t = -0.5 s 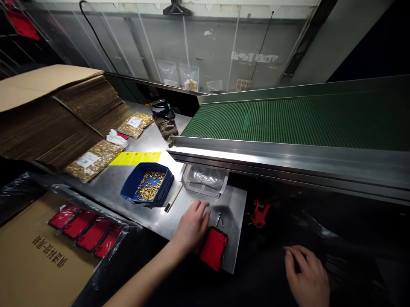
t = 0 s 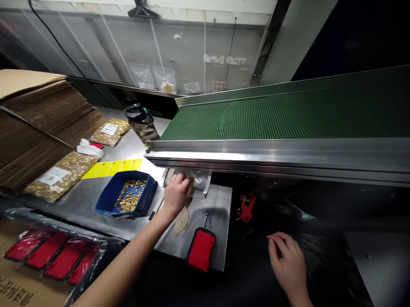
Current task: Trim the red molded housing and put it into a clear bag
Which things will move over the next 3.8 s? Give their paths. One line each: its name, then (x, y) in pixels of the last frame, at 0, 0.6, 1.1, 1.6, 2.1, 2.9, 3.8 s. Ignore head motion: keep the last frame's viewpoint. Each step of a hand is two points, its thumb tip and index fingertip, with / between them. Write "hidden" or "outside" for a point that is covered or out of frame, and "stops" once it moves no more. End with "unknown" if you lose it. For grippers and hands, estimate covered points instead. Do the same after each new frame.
clear plastic bag: (194, 180) (206, 229) (209, 253) (208, 246) (211, 242) (202, 268) (181, 271)
left hand: (193, 181)/(194, 181) (185, 243)/(189, 236) (202, 242)/(200, 237) (188, 229)/(186, 217) (206, 253)/(202, 258) (192, 280)/(189, 287) (170, 259)/(170, 258)
right hand: (271, 242)/(269, 238) (193, 233)/(185, 233) (219, 260)/(217, 266) (226, 253)/(227, 260) (215, 253)/(226, 272) (203, 242)/(209, 255) (209, 258)/(201, 268)

